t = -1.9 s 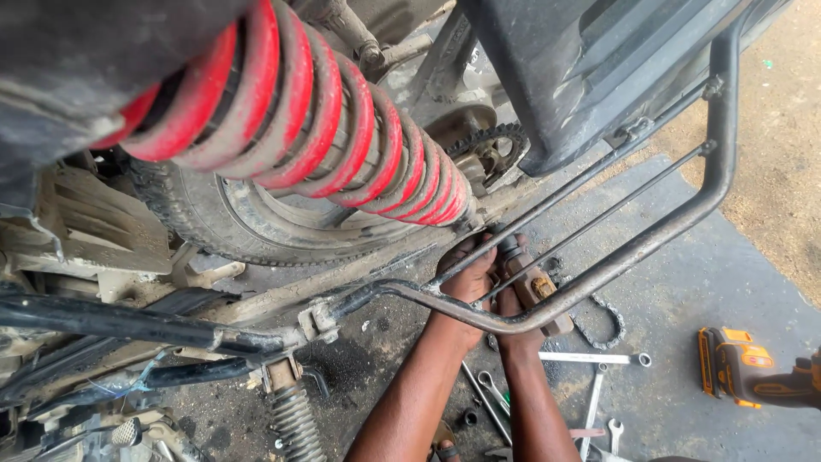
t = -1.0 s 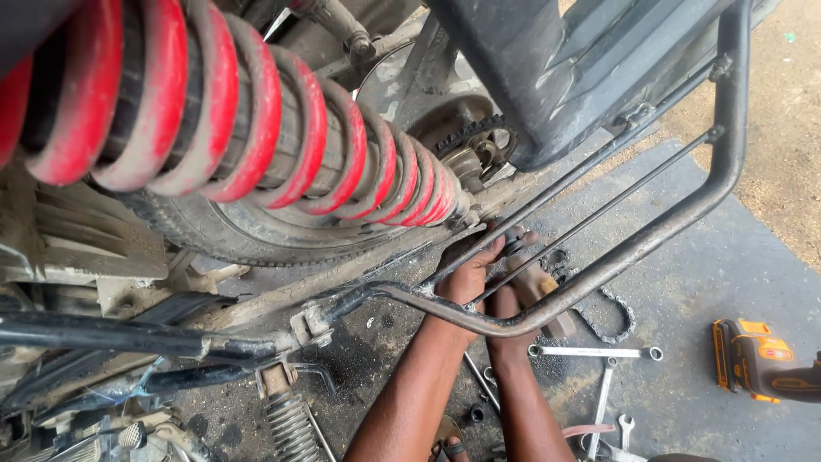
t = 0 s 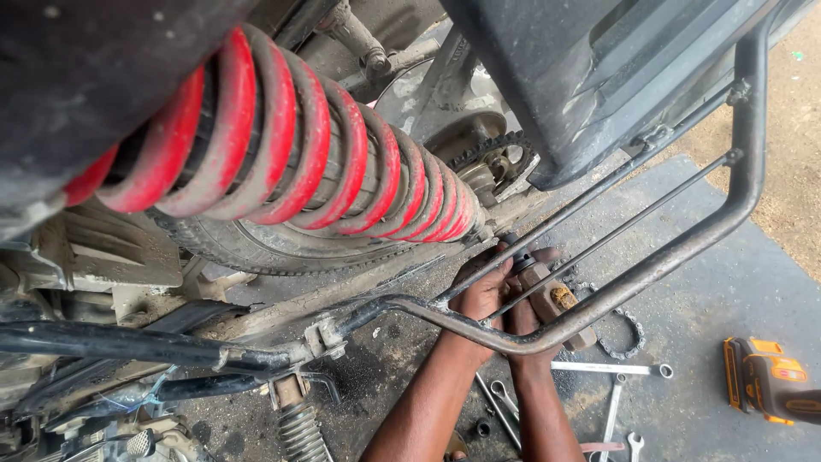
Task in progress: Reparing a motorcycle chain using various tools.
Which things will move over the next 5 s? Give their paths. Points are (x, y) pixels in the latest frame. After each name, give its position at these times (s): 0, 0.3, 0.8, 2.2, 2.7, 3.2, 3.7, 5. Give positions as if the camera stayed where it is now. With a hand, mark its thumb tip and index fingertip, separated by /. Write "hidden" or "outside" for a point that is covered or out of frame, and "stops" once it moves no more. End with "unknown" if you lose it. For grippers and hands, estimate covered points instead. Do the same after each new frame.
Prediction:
wooden-handled hammer: (555, 302) (555, 302) (555, 296) (549, 303) (572, 328) (554, 299) (556, 296) (563, 302)
right hand: (506, 285)/(529, 256) (506, 287)/(524, 254) (518, 291)/(523, 269) (504, 290)/(503, 274) (505, 290)/(513, 279) (521, 296)/(518, 282) (510, 286)/(509, 275) (515, 281)/(515, 259)

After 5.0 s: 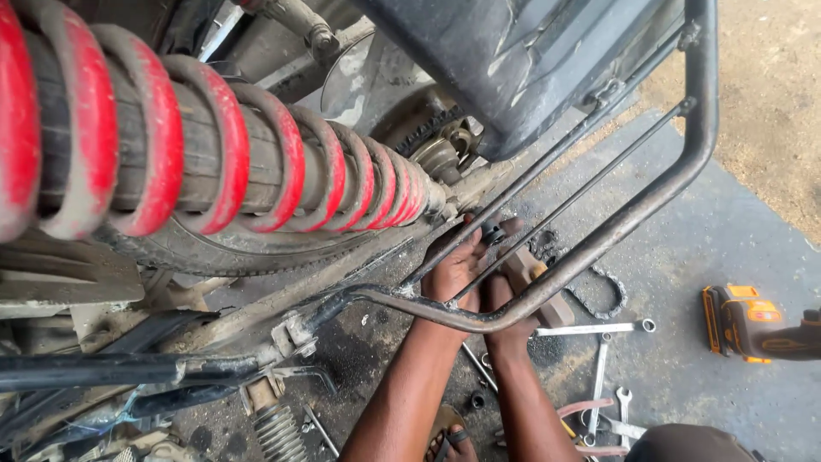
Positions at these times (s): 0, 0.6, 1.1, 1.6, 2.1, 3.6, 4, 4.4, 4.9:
wooden-handled hammer: (535, 285) (546, 304) (534, 284) (527, 344) (516, 356) (551, 413) stops
orange cordless impact wrench: (776, 334) (776, 334) (776, 334) (776, 334) (776, 334) (689, 347) (649, 343) (636, 353) (622, 343)
black stepped impact socket: (491, 232) (491, 237) (481, 233) (496, 251) (509, 268) (608, 291) (590, 310) (556, 337) (560, 317)
left hand: (475, 232)/(492, 220) (476, 230)/(496, 221) (465, 226)/(484, 220) (518, 269)/(520, 241) (506, 259)/(509, 249) (599, 293)/(600, 274) (572, 292)/(572, 319) (532, 317)/(529, 338) (542, 292)/(535, 319)
right hand: (489, 267)/(488, 245) (491, 274)/(494, 260) (497, 273)/(502, 269) (510, 306)/(523, 297) (507, 360)/(526, 344) (685, 361)/(672, 338) (646, 369)/(635, 340) (645, 379)/(621, 346) (614, 374)/(592, 351)

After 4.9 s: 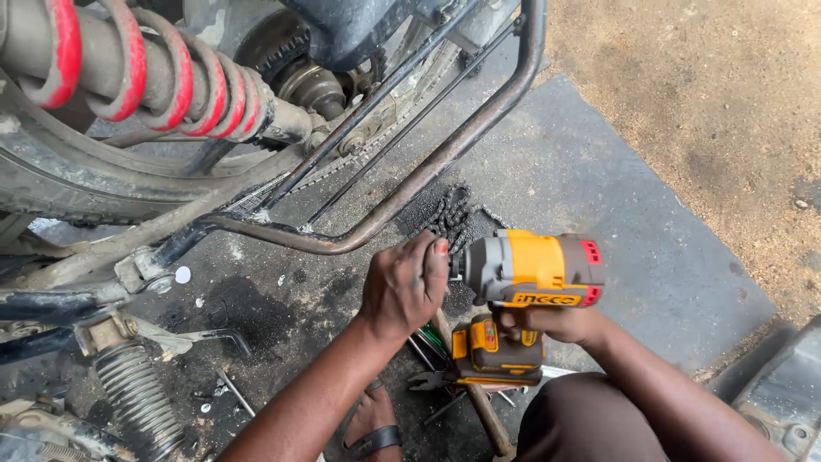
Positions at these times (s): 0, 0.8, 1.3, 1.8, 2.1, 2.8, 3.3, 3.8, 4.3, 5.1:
orange cordless impact wrench: (526, 295) (516, 294) (605, 273) (689, 272) (681, 276) (617, 286) (656, 272) (678, 281) (766, 336) (736, 355)
black stepped impact socket: (453, 263) (452, 246) (559, 201) (691, 200) (676, 208) (562, 260) (647, 198) (664, 217) (615, 351) (591, 351)
left hand: (432, 237)/(432, 267) (385, 214)/(408, 243) (392, 240)/(399, 248) (397, 272)/(381, 275) (417, 282)/(406, 286) (498, 306)/(504, 317) (416, 301)/(409, 291) (458, 304)/(451, 285) (557, 297)/(557, 289) (550, 310)/(550, 301)
right hand: (512, 322)/(495, 303) (508, 311)/(497, 298) (572, 282)/(568, 261) (658, 268)/(673, 247) (658, 276)/(660, 248) (597, 327)/(568, 271) (637, 280)/(636, 247) (676, 294)/(646, 254) (661, 337)/(636, 306) (654, 350)/(622, 327)

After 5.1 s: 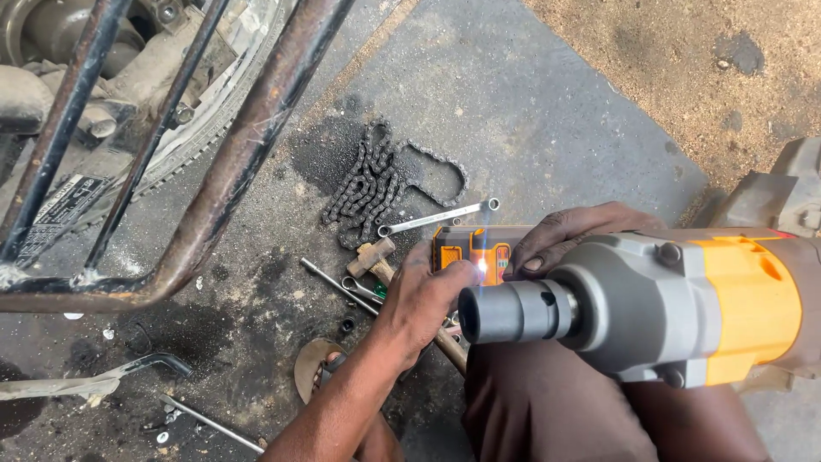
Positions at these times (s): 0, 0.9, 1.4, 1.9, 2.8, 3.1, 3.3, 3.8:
orange cordless impact wrench: (654, 302) (657, 262) (647, 263) (648, 264) (635, 291) (636, 294) (630, 299) (623, 297)
black stepped impact socket: (513, 312) (553, 253) (535, 253) (513, 248) (487, 293) (486, 298) (479, 303) (476, 304)
left hand: (470, 269)/(474, 251) (442, 265)/(456, 272) (445, 266)/(460, 271) (480, 263)/(454, 253) (488, 275)/(412, 227) (497, 293)/(421, 227) (498, 287)/(421, 227) (488, 298)/(424, 230)
right hand: (576, 296)/(542, 273) (604, 237)/(562, 264) (587, 233)/(546, 249) (541, 228)/(523, 230) (565, 277)/(541, 259) (559, 288)/(537, 264) (544, 300)/(529, 267) (539, 289)/(525, 257)

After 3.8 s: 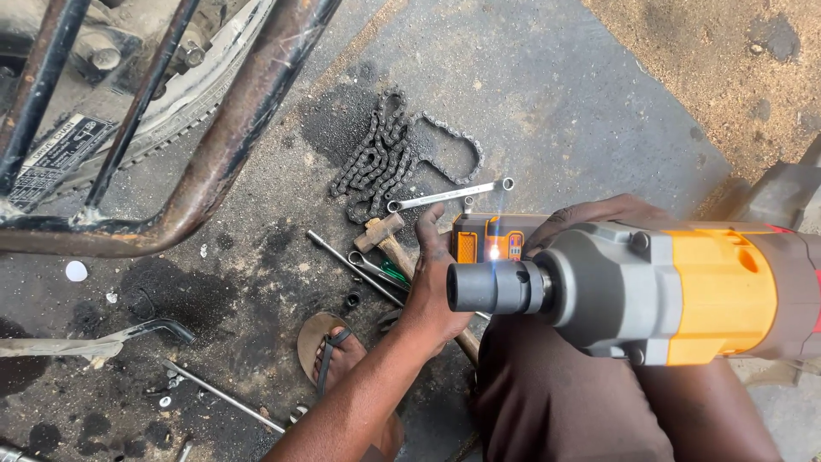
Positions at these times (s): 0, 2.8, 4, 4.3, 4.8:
orange cordless impact wrench: (652, 289) (587, 153) (511, 237) (498, 260) (481, 272)
black stepped impact socket: (494, 287) hidden hidden (276, 317) (276, 317)
wide black impact socket: (139, 304) hidden (282, 315) (302, 331) (292, 323)
left hand: (502, 281)/(438, 205) (324, 303)/(320, 279) (310, 318)/(295, 281) (268, 294)/(327, 283) (261, 289)/(308, 271)
right hand: (564, 275)/(550, 241) (614, 174)/(597, 147) (560, 253)/(538, 233) (516, 298)/(494, 278) (476, 318)/(465, 307)

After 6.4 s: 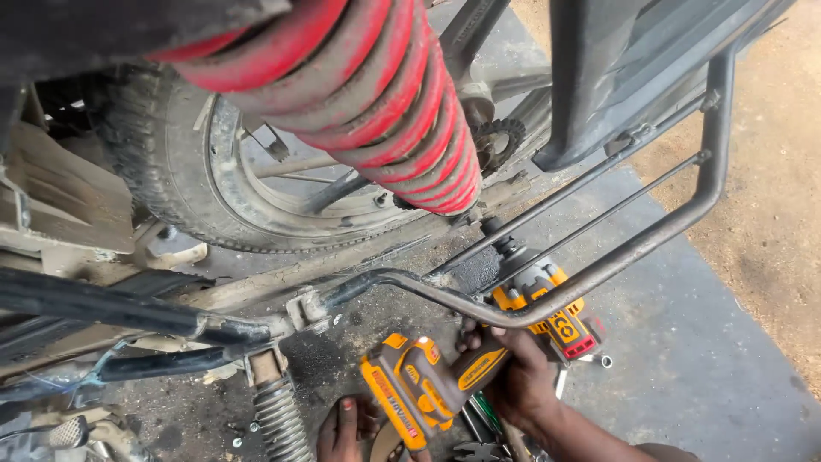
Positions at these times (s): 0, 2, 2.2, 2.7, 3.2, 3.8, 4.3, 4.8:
orange cordless impact wrench: (507, 336) (492, 381) (514, 361) (586, 366) (546, 387) (529, 418) (533, 415) (547, 393)
black stepped impact socket: (419, 389) (419, 389) (419, 389) (407, 383) (414, 371) (433, 404) (455, 366) (458, 349)
left hand: (346, 400)/(366, 400) (323, 401)/(345, 398) (331, 379)/(351, 377) (405, 375)/(399, 355) (422, 383)/(421, 357) (412, 371)/(428, 392) (377, 378)/(409, 349) (347, 386)/(386, 352)
right hand: (497, 333)/(478, 330) (486, 376)/(474, 355) (501, 399)/(493, 373) (550, 399)/(535, 376) (533, 410)/(524, 391) (530, 455)/(514, 431) (534, 445)/(500, 430) (529, 428)/(515, 409)

